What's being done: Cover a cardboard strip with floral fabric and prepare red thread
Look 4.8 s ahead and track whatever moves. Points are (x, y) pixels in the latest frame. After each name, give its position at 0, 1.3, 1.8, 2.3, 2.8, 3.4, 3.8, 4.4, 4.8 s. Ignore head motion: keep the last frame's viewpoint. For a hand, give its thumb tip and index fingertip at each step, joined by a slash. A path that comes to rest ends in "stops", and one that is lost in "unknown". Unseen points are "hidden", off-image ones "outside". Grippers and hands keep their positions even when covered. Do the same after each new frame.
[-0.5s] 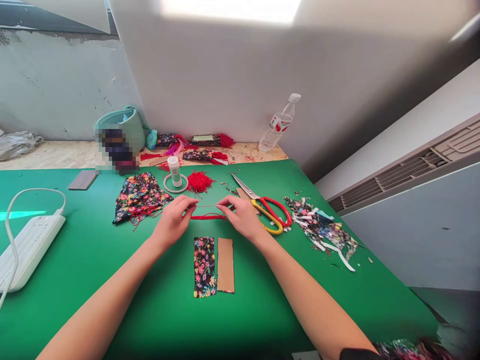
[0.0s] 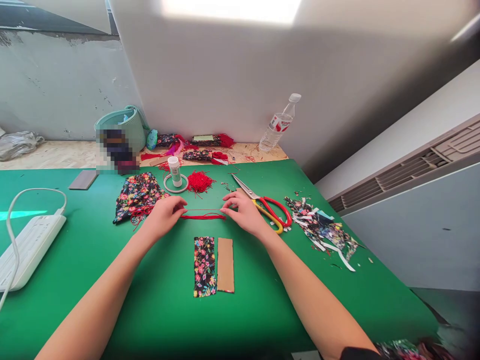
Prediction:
red thread strand: hidden hidden (203, 195) (211, 197) (208, 207) (201, 205) (202, 203) (203, 207) (204, 213)
left hand: (184, 208)/(187, 207) (190, 213)/(189, 208) (193, 214)/(194, 206) (192, 211)/(193, 207) (202, 216)/(213, 202) (187, 206)/(195, 200) (181, 202)/(184, 203) (179, 204)/(184, 208) (179, 210)/(185, 214)
right hand: (222, 208)/(223, 212) (214, 215)/(216, 208) (205, 207)/(206, 203) (221, 200)/(221, 202) (210, 209)/(210, 211) (215, 207)/(217, 207) (222, 203)/(224, 203) (224, 208)/(228, 205) (225, 214)/(226, 210)

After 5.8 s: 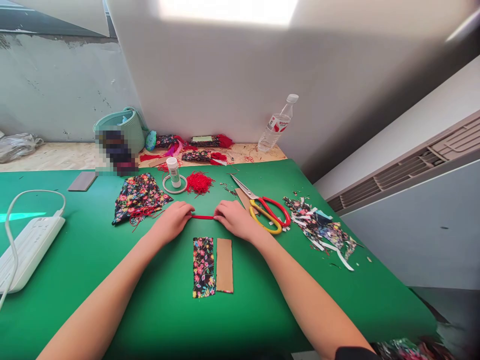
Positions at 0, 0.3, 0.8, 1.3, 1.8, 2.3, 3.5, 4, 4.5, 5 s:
red thread strand: hidden hidden hidden (186, 195) (183, 198) (196, 204) (203, 204) (201, 206) (206, 206) (205, 208)
left hand: (189, 214)/(195, 214) (188, 214)/(195, 213) (203, 227)/(201, 201) (182, 206)/(186, 195) (177, 202)/(183, 195) (194, 211)/(199, 200) (196, 219)/(207, 195) (190, 213)/(201, 187) (189, 197)/(194, 195) (189, 199)/(198, 191)
right hand: (215, 216)/(216, 218) (216, 215)/(216, 218) (210, 224)/(213, 213) (210, 220)/(213, 212) (210, 219)/(211, 212) (208, 221)/(195, 204) (209, 209)/(202, 206) (208, 207)/(209, 205) (214, 204)/(215, 203) (211, 207)/(208, 207)

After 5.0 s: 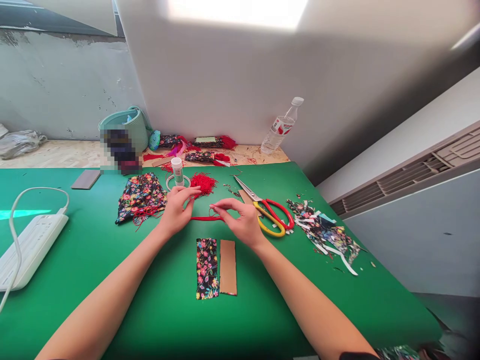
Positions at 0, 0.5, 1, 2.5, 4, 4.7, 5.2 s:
left hand: (193, 199)/(202, 192) (201, 206)/(205, 204) (185, 208)/(193, 212) (190, 213)/(193, 206) (192, 203)/(194, 203) (199, 206)/(200, 190) (197, 209)/(198, 189)
right hand: (216, 209)/(213, 208) (222, 204)/(215, 203) (226, 209)/(222, 213) (217, 224)/(217, 215) (202, 224)/(197, 205) (203, 218)/(195, 205) (203, 218)/(197, 199)

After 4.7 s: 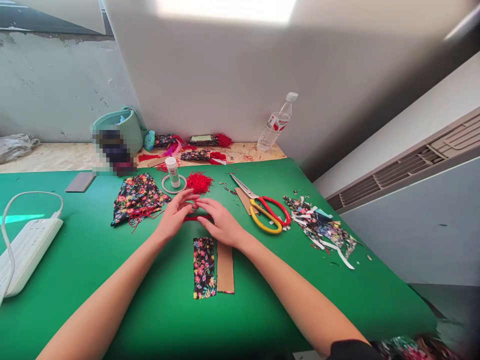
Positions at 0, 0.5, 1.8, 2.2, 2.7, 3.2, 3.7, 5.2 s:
red thread strand: (194, 203) (196, 201) (203, 202) (202, 210) (202, 215) hidden hidden hidden
left hand: (194, 205)/(196, 190) (193, 209)/(194, 188) (186, 203)/(189, 206) (181, 209)/(187, 212) (179, 215)/(184, 214) (180, 219)/(189, 205) (186, 221)/(194, 201) (192, 220)/(203, 189)
right hand: (199, 218)/(191, 205) (199, 217)/(193, 199) (224, 199)/(227, 207) (221, 207)/(224, 199) (221, 213)/(220, 209) (216, 213)/(218, 209) (214, 212)/(215, 209) (203, 215)/(197, 204)

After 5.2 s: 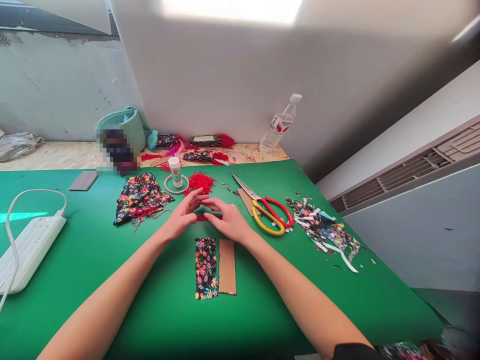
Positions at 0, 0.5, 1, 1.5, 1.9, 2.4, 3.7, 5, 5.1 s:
red thread strand: (202, 201) (202, 204) (204, 200) (205, 202) (204, 206) (209, 207) (202, 203) (202, 212) (202, 212)
left hand: (194, 221)/(206, 189) (194, 215)/(201, 190) (192, 209)/(197, 188) (191, 198)/(197, 192) (188, 198)/(193, 191) (207, 210)/(209, 210) (191, 208)/(195, 207) (178, 213)/(185, 213) (177, 213)/(185, 214)
right hand: (206, 215)/(200, 204) (210, 211)/(203, 207) (216, 207)/(209, 203) (219, 208)/(217, 203) (216, 207)/(216, 206) (217, 206)/(217, 203) (212, 208)/(209, 210) (221, 211)/(219, 212) (223, 210)/(220, 212)

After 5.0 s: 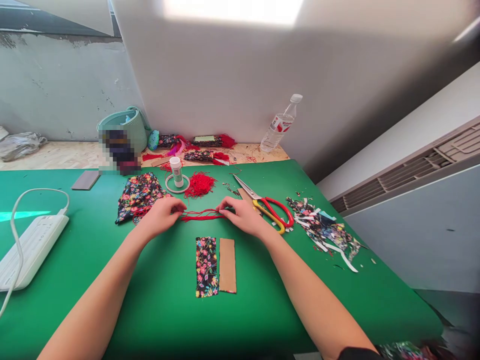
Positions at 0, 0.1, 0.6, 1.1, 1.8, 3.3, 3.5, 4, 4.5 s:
left hand: (179, 212)/(186, 213) (178, 213)/(186, 213) (190, 216)/(195, 203) (191, 216)/(196, 214) (196, 212)/(196, 208) (196, 206)/(198, 202) (192, 203)/(192, 203) (186, 200)/(185, 197) (192, 201)/(191, 198)
right hand: (222, 210)/(220, 212) (223, 209)/(221, 211) (219, 216)/(218, 208) (218, 217)/(218, 217) (213, 219)/(213, 210) (219, 196)/(217, 194) (222, 197)/(220, 198) (227, 196)/(224, 198) (212, 206)/(208, 207)

